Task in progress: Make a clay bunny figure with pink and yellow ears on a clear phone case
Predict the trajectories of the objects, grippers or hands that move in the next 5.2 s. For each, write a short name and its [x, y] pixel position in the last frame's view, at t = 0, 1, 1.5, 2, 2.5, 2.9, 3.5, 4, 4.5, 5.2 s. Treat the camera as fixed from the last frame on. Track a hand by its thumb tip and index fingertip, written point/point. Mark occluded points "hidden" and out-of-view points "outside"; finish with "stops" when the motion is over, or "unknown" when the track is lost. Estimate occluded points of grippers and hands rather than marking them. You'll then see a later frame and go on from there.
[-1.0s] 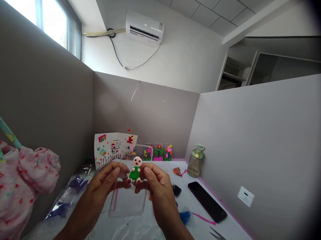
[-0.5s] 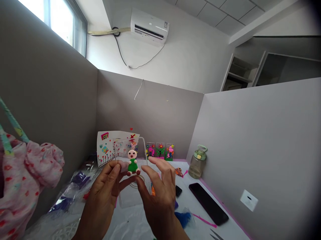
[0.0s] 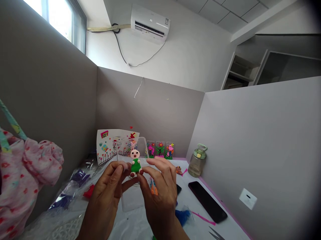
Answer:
left hand: [122, 164]/[128, 166] [122, 164]/[126, 166] [122, 165]/[126, 165] [123, 166]/[128, 168] [119, 163]/[122, 164] [121, 165]/[125, 165] [120, 163]/[123, 164] [122, 163]/[126, 167] [125, 163]/[129, 171] [127, 168]/[133, 173]
right hand: [144, 172]/[142, 172] [144, 175]/[141, 172] [138, 175]/[145, 164] [139, 174]/[146, 164] [142, 177]/[144, 169] [144, 173]/[141, 170] [141, 172]/[146, 165] [140, 172]/[146, 164] [140, 174]/[148, 166] [139, 178]/[148, 154]

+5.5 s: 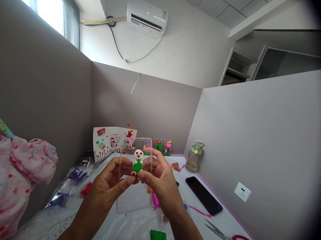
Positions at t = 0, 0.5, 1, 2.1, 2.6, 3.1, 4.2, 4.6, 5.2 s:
clear phone case with clay bunny: [134, 175] [134, 173] [134, 172] [131, 174] [131, 171] [125, 197] [128, 213] stops
left hand: [135, 173]/[132, 165] [134, 171]/[130, 165] [134, 173]/[129, 164] [131, 172]/[129, 160] [133, 172]/[131, 159] [126, 184]/[124, 187] [122, 220]/[121, 223] outside/[130, 239] outside
right hand: [138, 170]/[144, 150] [146, 161]/[138, 162] [144, 162]/[138, 164] [141, 162]/[138, 167] [139, 161]/[138, 164] [135, 176]/[137, 178] outside [129, 239]/outside [127, 238]/outside

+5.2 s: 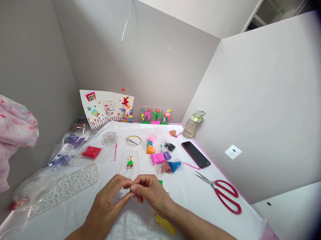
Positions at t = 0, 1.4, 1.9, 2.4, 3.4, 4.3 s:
left hand: [132, 191]/[133, 189] [114, 172]/[109, 182] [108, 177]/[110, 178] [108, 171]/[108, 177] [111, 173]/[112, 172] [112, 175]/[111, 177]
right hand: [129, 187]/[133, 193] [158, 153]/[153, 159] [159, 150]/[155, 158] [160, 150]/[156, 158] [174, 150]/[173, 152] [196, 142]/[193, 140]

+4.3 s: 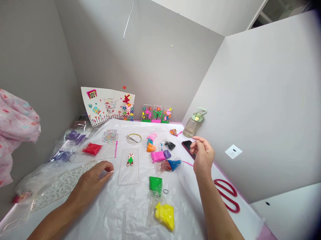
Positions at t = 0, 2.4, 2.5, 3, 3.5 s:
left hand: [112, 171]/[111, 173] [114, 171]/[116, 173] [113, 169]/[116, 172] [112, 172]/[118, 173] [107, 174]/[116, 168]
right hand: [196, 141]/[193, 139] [166, 154]/[162, 157] [166, 154]/[162, 156] [166, 156]/[162, 158] [133, 150]/[123, 151]

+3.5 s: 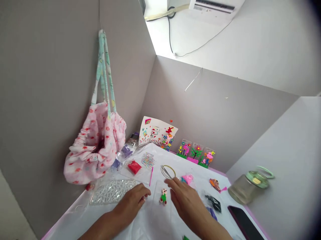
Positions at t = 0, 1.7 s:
left hand: [142, 200]/[151, 198] [148, 196]/[154, 198]
right hand: [176, 189]/[165, 185] [168, 147]/[161, 146]

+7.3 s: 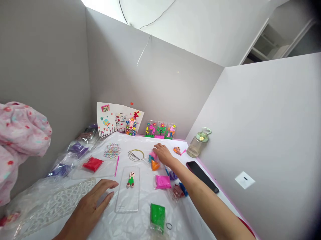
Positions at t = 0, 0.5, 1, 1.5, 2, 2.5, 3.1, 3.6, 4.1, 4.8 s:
bag of light pink clay: [154, 155] [148, 181] [133, 209] [130, 212] [128, 216] [129, 222] [130, 222] [129, 220] [130, 217] [126, 221]
left hand: [113, 192]/[117, 186] [119, 194]/[126, 188] [130, 204]/[130, 201] [136, 216]/[134, 203] [134, 214]/[133, 203] [138, 217]/[135, 206] [138, 215]/[136, 208] [135, 214]/[134, 212] [136, 212]/[134, 212] [137, 217]/[135, 218]
right hand: [151, 152]/[152, 147] [150, 189]/[151, 184] [147, 204]/[148, 203] [141, 216]/[147, 222] [138, 221]/[131, 216] [137, 227]/[133, 225] [140, 223]/[137, 224] [138, 221]/[135, 217] [140, 216]/[140, 213] [145, 216]/[138, 225]

